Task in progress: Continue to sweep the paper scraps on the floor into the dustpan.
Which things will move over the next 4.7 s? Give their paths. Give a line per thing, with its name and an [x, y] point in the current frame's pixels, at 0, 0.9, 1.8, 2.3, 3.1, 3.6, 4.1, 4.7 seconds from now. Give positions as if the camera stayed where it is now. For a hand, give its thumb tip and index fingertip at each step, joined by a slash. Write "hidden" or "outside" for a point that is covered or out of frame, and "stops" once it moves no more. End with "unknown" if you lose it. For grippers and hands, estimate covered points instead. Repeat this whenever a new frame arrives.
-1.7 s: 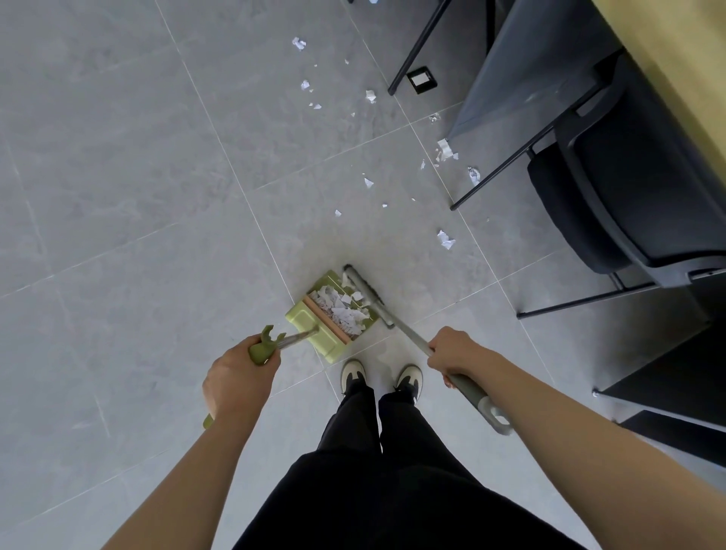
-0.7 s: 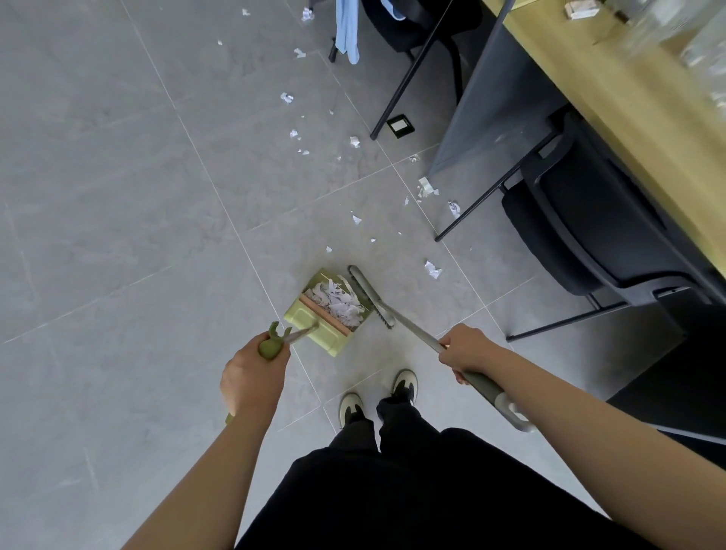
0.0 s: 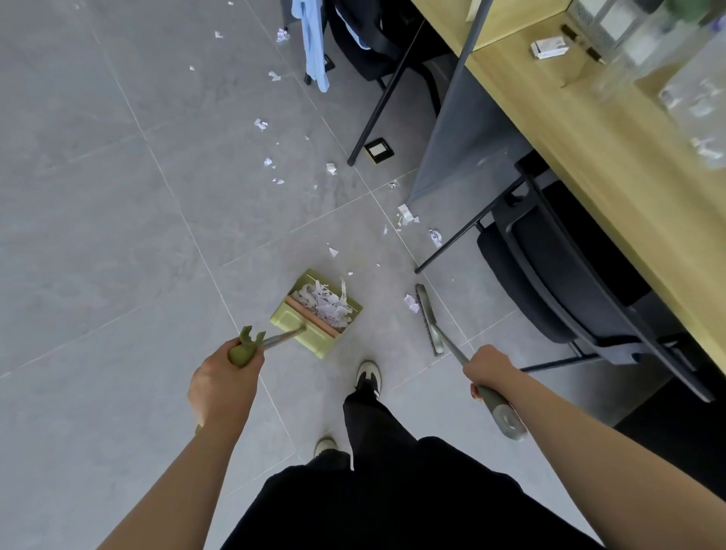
green long-handled dustpan: [310, 323] [313, 293] [320, 279] [248, 262] [229, 201] [295, 151] [325, 136] [304, 136]
grey broom: [447, 341] [406, 308] [458, 296] [364, 287] [362, 218] [439, 156] [447, 163] [413, 162]
heap of white paper scraps: [324, 304] [329, 274] [334, 257] [264, 245] [246, 185] [309, 136] [338, 121] [318, 120]
left hand: [256, 347]/[255, 352] [261, 317]/[259, 321] [260, 298]/[255, 304] [184, 280]/[181, 281] [170, 211]/[169, 212] [238, 164]/[237, 164] [268, 146]/[265, 153] [249, 149]/[247, 154]
right hand: [480, 372]/[474, 374] [436, 327]/[430, 325] [473, 311]/[471, 314] [369, 307]/[371, 309] [378, 236]/[374, 233] [443, 170]/[442, 170] [454, 178]/[456, 173] [423, 177]/[422, 174]

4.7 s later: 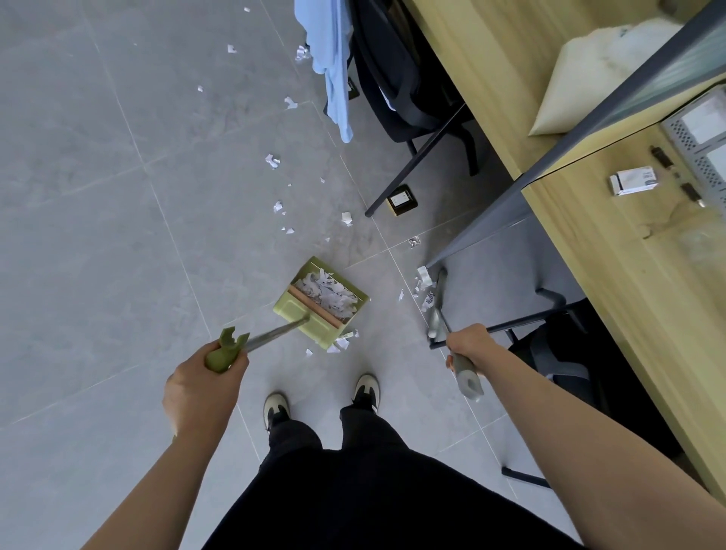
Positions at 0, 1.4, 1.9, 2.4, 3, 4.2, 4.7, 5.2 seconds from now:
green long-handled dustpan: [312, 315] [92, 398] [65, 416] [104, 398] [159, 369] [166, 382] [165, 389] [185, 353]
grey broom: [445, 324] [268, 434] [226, 401] [280, 372] [306, 340] [273, 377] [260, 403] [292, 366]
heap of white paper scraps: [330, 293] [119, 378] [93, 393] [129, 378] [183, 351] [192, 362] [184, 369] [203, 329]
left hand: [239, 348]/[236, 353] outside outside [21, 429]/[19, 430] [89, 397]/[91, 400] [106, 401]/[102, 410] [110, 406]/[112, 416] [123, 373]/[120, 382]
right hand: [456, 347]/[455, 346] [270, 463]/[269, 465] [228, 438]/[224, 437] [288, 409]/[289, 410] [321, 368]/[319, 371] [302, 417]/[300, 416] [299, 442]/[293, 443] [331, 412]/[324, 408]

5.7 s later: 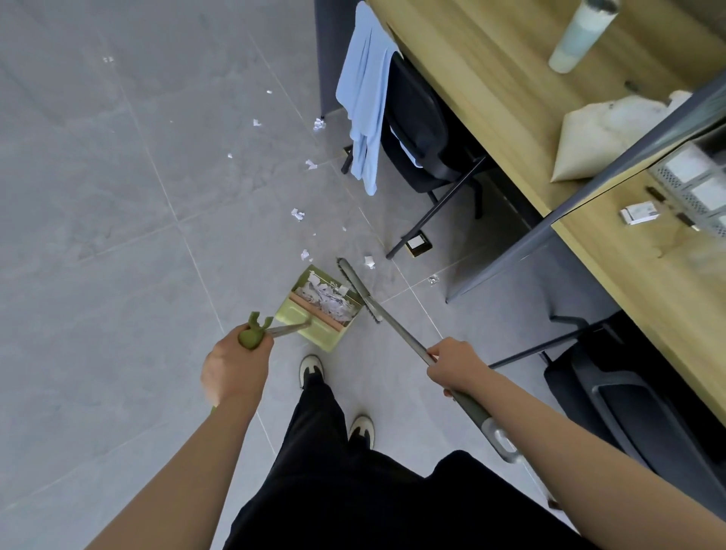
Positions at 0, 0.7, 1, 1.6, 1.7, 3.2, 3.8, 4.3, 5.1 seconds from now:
green long-handled dustpan: [313, 320] [265, 245] [246, 236] [241, 232] [246, 229] [200, 163] [135, 127] [130, 117] [141, 56]
grey broom: [403, 332] [382, 260] [366, 255] [347, 235] [356, 229] [318, 208] [243, 154] [252, 137] [263, 113]
heap of white paper scraps: [328, 298] [281, 231] [261, 222] [255, 216] [259, 213] [212, 148] [148, 115] [143, 105] [153, 47]
left hand: [263, 333]/[263, 338] [209, 255]/[207, 264] [190, 252]/[187, 258] [181, 245]/[179, 252] [183, 243]/[182, 248] [135, 175]/[132, 184] [79, 139]/[75, 147] [76, 126]/[74, 132] [89, 63]/[86, 65]
right hand: [445, 369]/[430, 373] [402, 281]/[398, 287] [383, 271]/[380, 272] [372, 251]/[369, 249] [377, 241]/[375, 240] [320, 218]/[320, 220] [235, 153]/[242, 150] [262, 142]/[254, 133] [268, 125]/[269, 123]

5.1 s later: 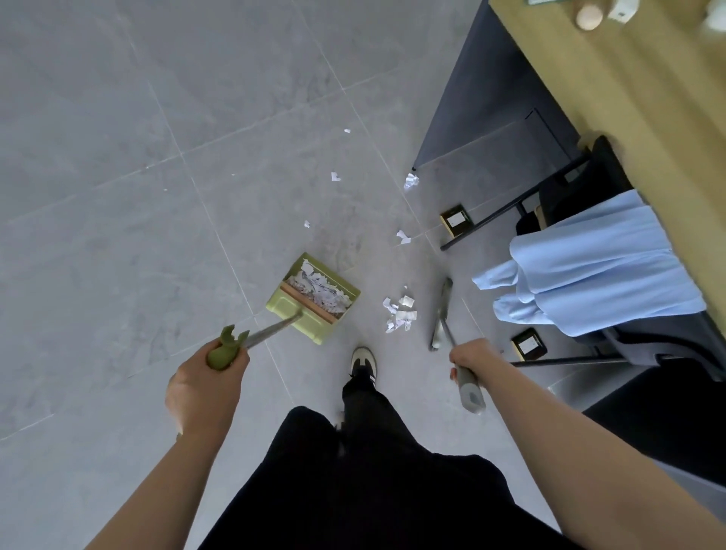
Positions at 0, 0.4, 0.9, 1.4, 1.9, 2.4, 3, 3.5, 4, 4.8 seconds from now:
green long-handled dustpan: [305, 310] [265, 265] [209, 223] [180, 212] [181, 199] [237, 149] [272, 97] [273, 86] [262, 85] [229, 80]
grey broom: [447, 335] [397, 299] [354, 309] [288, 256] [329, 222] [388, 196] [396, 121] [414, 117] [380, 93] [347, 78]
heap of white paper scraps: [320, 289] [282, 246] [227, 207] [201, 196] [202, 184] [256, 134] [290, 83] [288, 70] [277, 70] [240, 65]
left hand: [239, 344]/[239, 359] [200, 285]/[197, 297] [141, 233]/[139, 241] [105, 228]/[100, 237] [108, 214]/[106, 223] [162, 166]/[157, 170] [213, 112]/[207, 116] [219, 110]/[209, 108] [206, 108]/[199, 106] [173, 112]/[166, 102]
right hand: [460, 362]/[464, 362] [412, 325]/[413, 323] [357, 330]/[353, 327] [287, 270]/[286, 261] [332, 247]/[330, 248] [390, 216]/[390, 219] [409, 139]/[410, 136] [426, 131]/[427, 134] [401, 104]/[404, 113] [364, 90]/[368, 92]

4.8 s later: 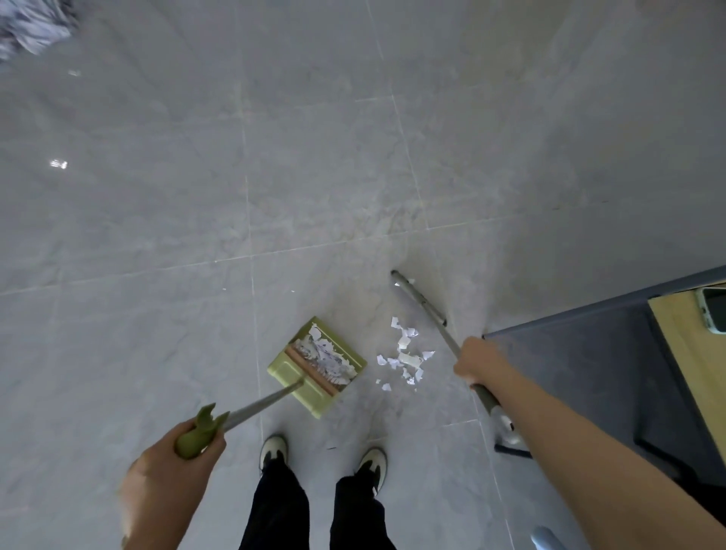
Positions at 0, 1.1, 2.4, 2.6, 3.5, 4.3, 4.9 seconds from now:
green long-handled dustpan: [306, 379] [48, 382] [53, 376] [49, 367] [104, 345] [238, 404] [288, 420]
grey broom: [446, 336] [167, 316] [178, 292] [134, 284] [239, 320] [413, 446] [444, 468]
heap of white paper scraps: [326, 357] [75, 357] [79, 352] [74, 345] [131, 328] [268, 395] [317, 416]
left hand: [226, 433]/[220, 427] outside outside outside [12, 396]/[10, 385] [167, 415]/[167, 412] [230, 410]/[232, 410]
right hand: [463, 365]/[466, 359] [188, 326]/[188, 336] [199, 309]/[195, 316] [158, 301]/[153, 309] [264, 345]/[260, 343] [441, 507]/[438, 505] [452, 514]/[456, 507]

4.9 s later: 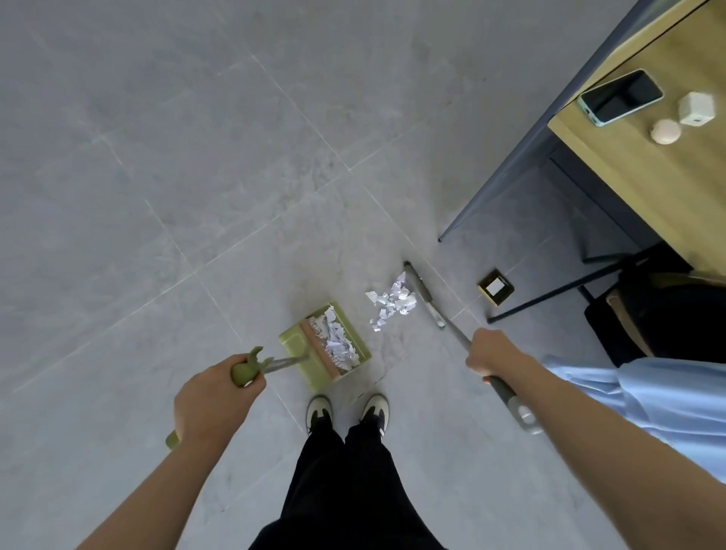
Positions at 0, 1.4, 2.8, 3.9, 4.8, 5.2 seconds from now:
green long-handled dustpan: [313, 355] [290, 348] [312, 171] outside outside outside
grey broom: [456, 331] [372, 379] [390, 200] outside outside outside
heap of white paper scraps: [336, 339] [314, 340] [330, 162] outside outside outside
left hand: [258, 371]/[259, 371] [255, 361]/[251, 371] [261, 174]/[261, 184] outside outside outside
right hand: [477, 358]/[478, 353] [414, 423]/[404, 417] [419, 224]/[424, 220] outside outside outside

